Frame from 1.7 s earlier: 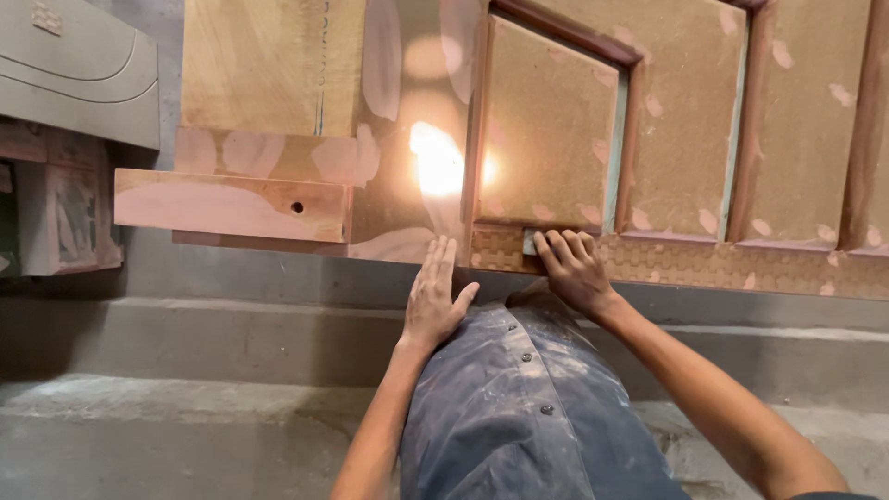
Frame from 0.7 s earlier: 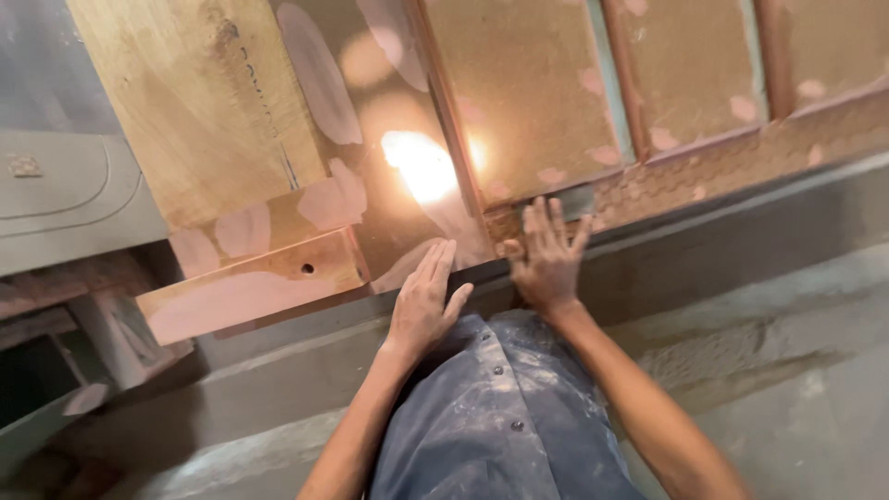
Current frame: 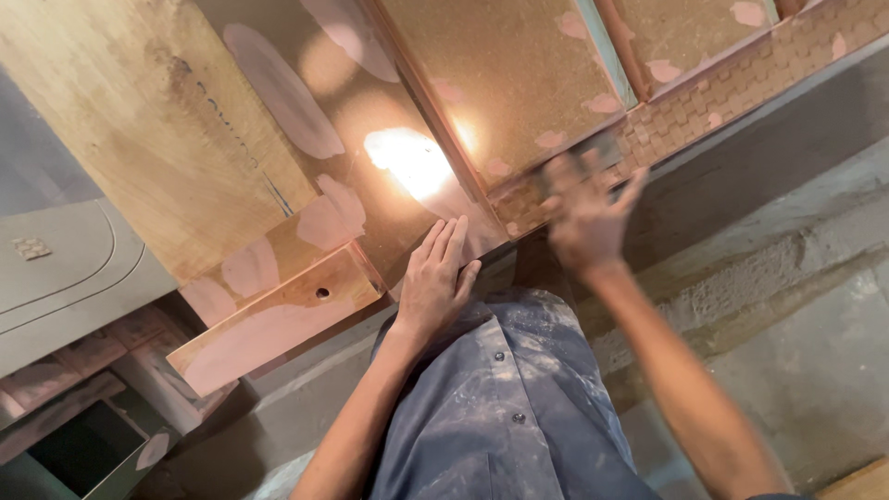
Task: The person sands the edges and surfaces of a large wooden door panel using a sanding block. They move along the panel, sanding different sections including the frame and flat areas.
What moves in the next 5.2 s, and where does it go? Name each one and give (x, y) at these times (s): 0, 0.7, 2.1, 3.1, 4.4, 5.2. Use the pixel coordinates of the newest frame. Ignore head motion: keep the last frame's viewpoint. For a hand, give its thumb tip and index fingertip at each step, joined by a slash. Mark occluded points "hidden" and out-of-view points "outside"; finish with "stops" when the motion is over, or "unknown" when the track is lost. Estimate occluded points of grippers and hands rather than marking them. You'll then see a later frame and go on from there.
dark gray sanding block: (583, 161) (560, 181) (567, 197) (624, 188) (623, 136) (706, 91)
left hand: (474, 261)/(459, 216) (484, 255)/(474, 208) (533, 265)/(525, 207) (550, 273)/(546, 216) (578, 242)/(569, 194) (723, 150)/(732, 92)
right hand: (546, 198)/(547, 162) (508, 225)/(524, 179) (525, 231)/(547, 186) (583, 220)/(608, 189) (579, 183)/(596, 135) (783, 89)/(810, 52)

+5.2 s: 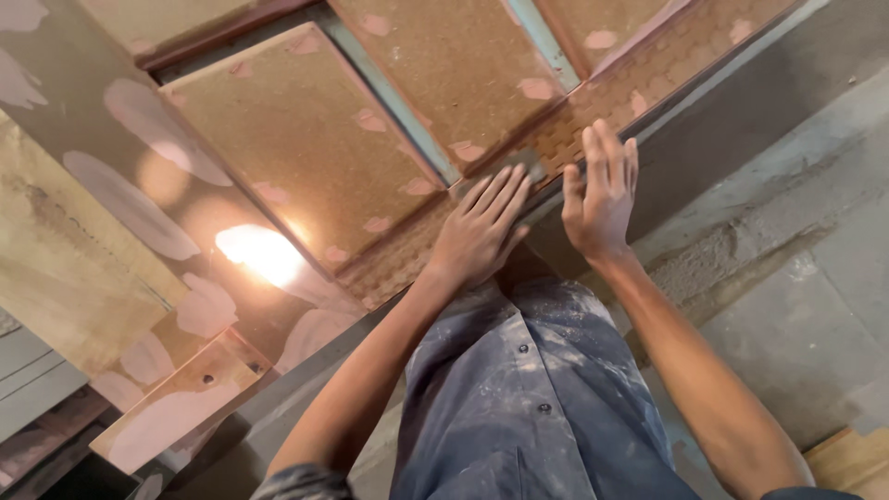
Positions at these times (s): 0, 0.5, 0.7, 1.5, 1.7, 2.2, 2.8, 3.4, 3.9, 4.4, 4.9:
dark gray sanding block: (506, 175) (569, 124) (535, 147) (615, 88) (503, 192) (505, 190) (546, 168) (519, 186) (557, 147) (578, 128) hidden
left hand: (531, 227)/(528, 175) (585, 180)/(588, 123) (557, 197)/(559, 140) (615, 162)/(617, 106) (523, 230)/(524, 175) (523, 235)/(534, 185) (536, 227)/(541, 175) (531, 231)/(542, 183) (559, 213)/(571, 157) (594, 189)/(592, 129) (482, 265)/(449, 235)
right hand: (573, 168)/(591, 131) (650, 97)/(676, 67) (642, 92)/(673, 60) (706, 137)/(716, 118) (698, 177)/(692, 164) (654, 200)/(650, 186) (618, 212)/(619, 198) (609, 209)/(612, 197) (615, 222)/(621, 206) (656, 153)/(655, 136) (695, 131)/(687, 114)

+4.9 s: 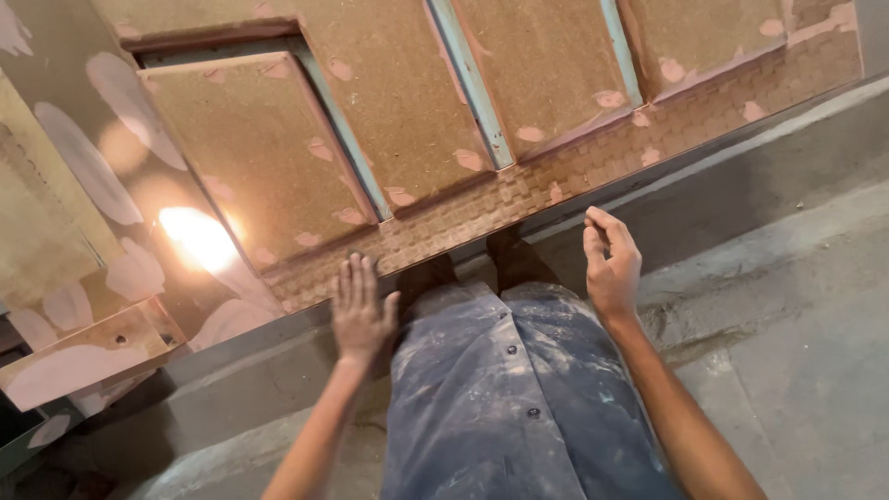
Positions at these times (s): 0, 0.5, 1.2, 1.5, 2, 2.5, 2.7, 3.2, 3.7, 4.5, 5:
dark gray sanding block: hidden hidden hidden (497, 205) (606, 154) (638, 151) (527, 190) (558, 167) (499, 197) (621, 143) (575, 174)
left hand: (394, 295)/(368, 262) (384, 292)/(347, 261) (419, 275)/(371, 255) (507, 247)/(510, 205) (475, 279)/(458, 233) (484, 274)/(462, 224) (486, 274)/(463, 222) (489, 273)/(461, 222) (478, 268)/(457, 219) stops
right hand: (589, 229)/(589, 212) (582, 230)/(577, 215) (525, 236)/(520, 219) (530, 232)/(527, 212) (571, 177)/(586, 137) (588, 171)/(617, 129) (505, 223)/(515, 179) (527, 196)/(542, 151) (488, 226)/(490, 188) (566, 177)/(600, 131) (530, 208)/(548, 161)

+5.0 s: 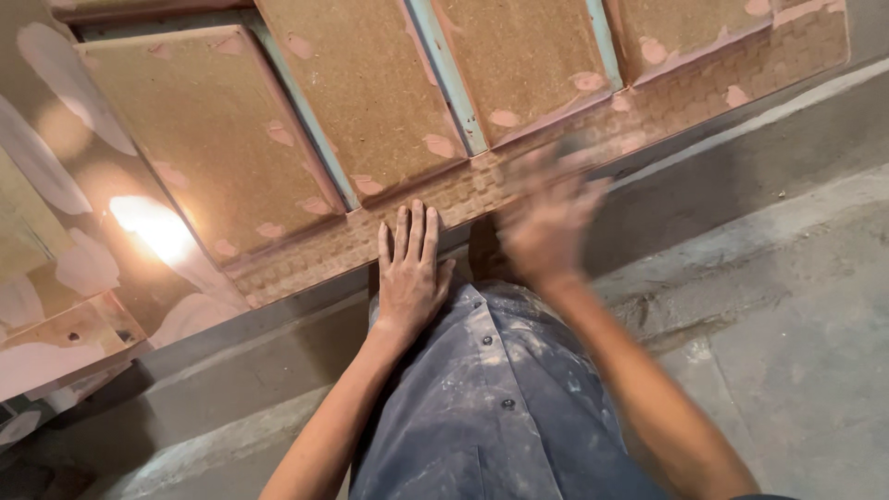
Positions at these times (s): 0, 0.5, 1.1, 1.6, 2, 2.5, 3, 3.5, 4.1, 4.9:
dark gray sanding block: (547, 162) (510, 198) (533, 195) (548, 190) (557, 186) (525, 197) (575, 174) (558, 186) (550, 196) (528, 204)
left hand: (450, 262)/(429, 209) (457, 261)/(427, 210) (461, 264)/(432, 211) (487, 256)/(471, 199) (489, 258)/(476, 199) (487, 262)/(474, 199) (488, 264)/(475, 199) (488, 265)/(474, 198) (493, 269)/(474, 199) (495, 269)/(475, 199)
right hand: (501, 199)/(519, 149) (498, 231)/(507, 183) (521, 219)/(535, 175) (539, 207)/(548, 164) (547, 220)/(538, 178) (552, 220)/(531, 176) (561, 209)/(555, 170) (548, 223)/(542, 177) (536, 232)/(547, 183) (538, 226)/(543, 170)

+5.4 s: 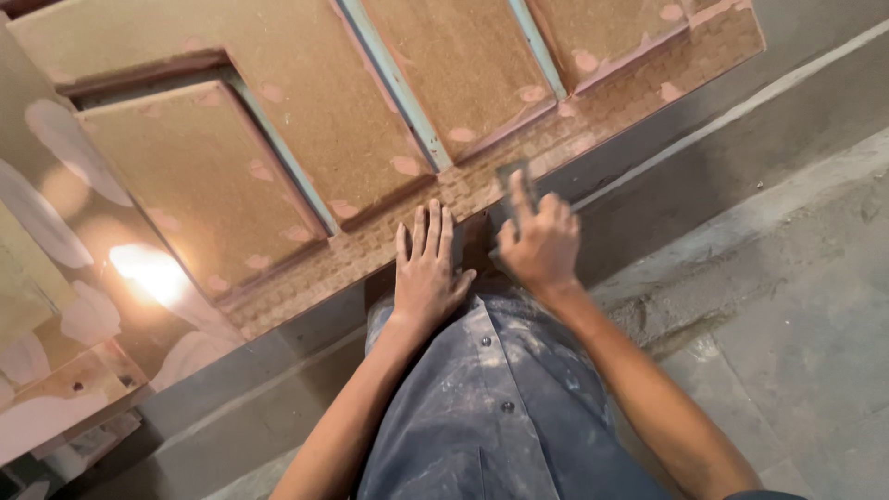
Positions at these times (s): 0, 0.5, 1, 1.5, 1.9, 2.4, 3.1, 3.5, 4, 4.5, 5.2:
dark gray sanding block: (517, 192) (550, 167) (553, 174) (610, 142) (566, 172) (586, 145) (543, 142) (550, 142) (560, 142) (570, 142) (520, 151)
left hand: (472, 275)/(443, 212) (473, 273)/(445, 208) (489, 262)/(457, 197) (487, 264)/(461, 199) (489, 262)/(463, 194) (491, 259)/(465, 194) (479, 259)/(460, 198) (487, 253)/(462, 193) (485, 251)/(460, 194) (486, 246)/(461, 186) (487, 249)/(462, 187)
right hand: (506, 234)/(510, 184) (539, 202)/(547, 147) (564, 200)/(568, 139) (587, 184)/(584, 132) (583, 193)/(578, 143) (554, 185)/(582, 131) (499, 190)/(503, 153) (511, 173)/(520, 138) (528, 156)/(541, 119) (498, 179)/(525, 122) (543, 144)/(564, 108)

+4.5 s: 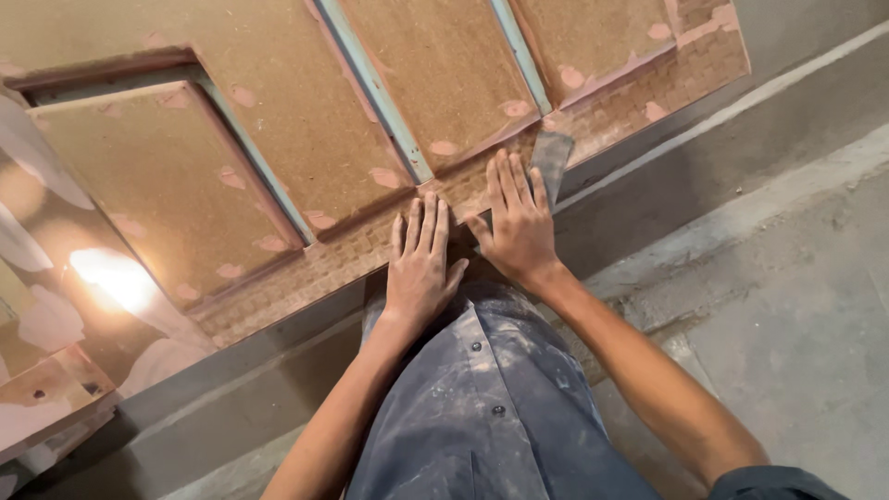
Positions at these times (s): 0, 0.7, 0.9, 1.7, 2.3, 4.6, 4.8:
dark gray sanding block: (549, 164) (499, 167) (535, 149) (539, 154) hidden hidden (613, 183)
left hand: (463, 263)/(439, 203) (464, 265)/(439, 203) (467, 264)/(442, 202) (468, 257)/(446, 194) (391, 283)/(374, 235) (475, 198)/(508, 165) (464, 218)/(488, 179)
right hand: (475, 199)/(504, 141) (522, 162)/(544, 126) (565, 160)/(568, 131) (523, 164)/(555, 112) (415, 268)/(414, 227) (534, 184)/(530, 188) (606, 195)/(607, 192)

